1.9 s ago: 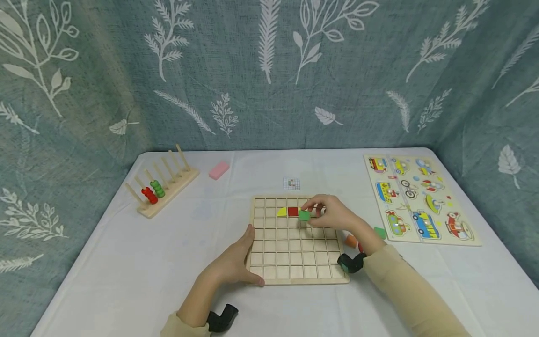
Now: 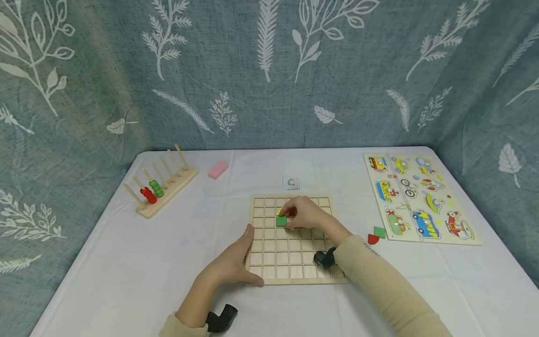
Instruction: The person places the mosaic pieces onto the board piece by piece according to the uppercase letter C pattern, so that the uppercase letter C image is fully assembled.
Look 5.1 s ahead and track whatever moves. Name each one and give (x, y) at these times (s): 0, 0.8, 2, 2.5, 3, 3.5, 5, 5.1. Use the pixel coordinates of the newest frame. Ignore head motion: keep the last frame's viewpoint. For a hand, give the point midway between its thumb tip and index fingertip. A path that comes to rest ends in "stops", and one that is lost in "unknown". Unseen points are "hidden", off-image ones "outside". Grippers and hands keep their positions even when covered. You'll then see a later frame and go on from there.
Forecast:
right hand: (271, 221) (272, 219) (310, 217) (324, 218) (337, 218) (348, 220) (364, 231) (364, 231)

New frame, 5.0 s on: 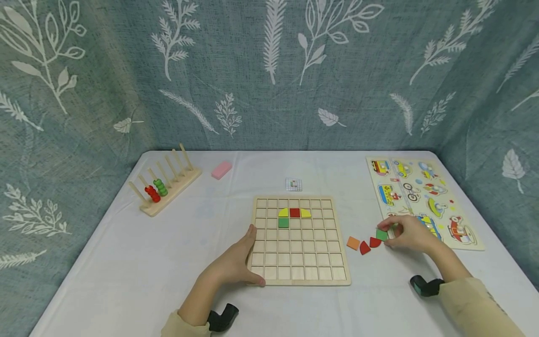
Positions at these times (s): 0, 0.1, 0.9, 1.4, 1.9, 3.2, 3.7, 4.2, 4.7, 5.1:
green square tile: (382, 235) (382, 235) (382, 234) (376, 232) (366, 231) (322, 227) (307, 226) (295, 227) (285, 229) (284, 232)
right hand: (366, 233) (366, 233) (366, 232) (360, 230) (351, 229) (309, 226) (294, 225) (283, 226) (275, 228) (273, 231)

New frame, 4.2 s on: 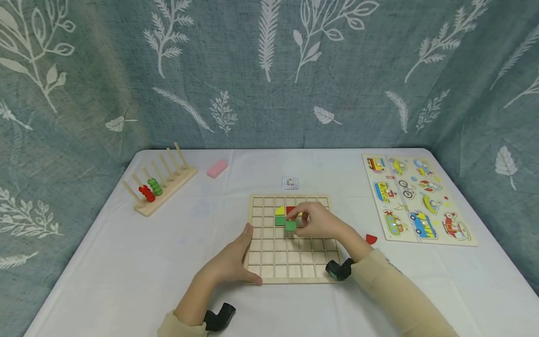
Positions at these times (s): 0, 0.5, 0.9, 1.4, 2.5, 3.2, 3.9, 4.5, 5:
green square tile: (291, 226) (281, 228) stops
right hand: (279, 225) (271, 226) (269, 230) (269, 231) (272, 229) (292, 223) (323, 223) (343, 225) (350, 230)

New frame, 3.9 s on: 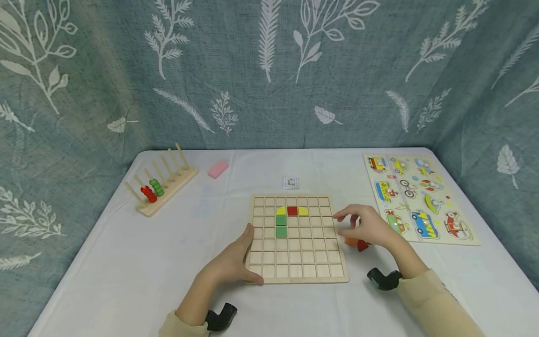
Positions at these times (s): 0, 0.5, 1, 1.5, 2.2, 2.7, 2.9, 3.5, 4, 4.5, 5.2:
red quarter-circle tile: (372, 239) (372, 239) (372, 239) (372, 239) (373, 239) (372, 240) (372, 240) (372, 239) (368, 238) (352, 238) (324, 238)
right hand: (323, 223) (344, 225) (351, 229) (356, 234) (355, 236) (356, 238) (356, 239) (356, 239) (354, 237) (339, 238) (311, 238)

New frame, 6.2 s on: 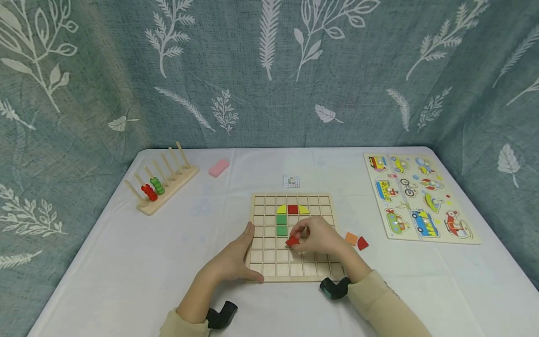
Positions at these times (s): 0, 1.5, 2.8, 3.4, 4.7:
right hand: (282, 242) (272, 240) (278, 237) (290, 235) (331, 233)

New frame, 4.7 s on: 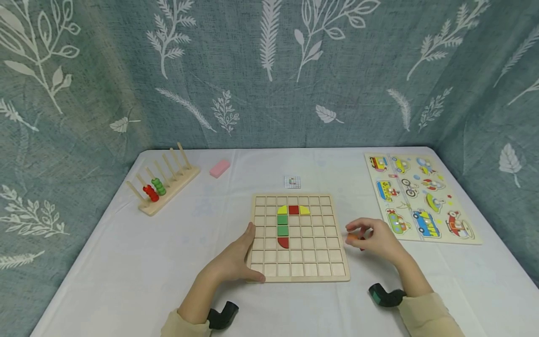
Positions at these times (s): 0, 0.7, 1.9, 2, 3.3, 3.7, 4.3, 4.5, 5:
orange square tile: (352, 237) (353, 239) (341, 235) (337, 235) (297, 241) stops
right hand: (332, 233) (338, 238) (328, 234) (325, 235) (286, 240) stops

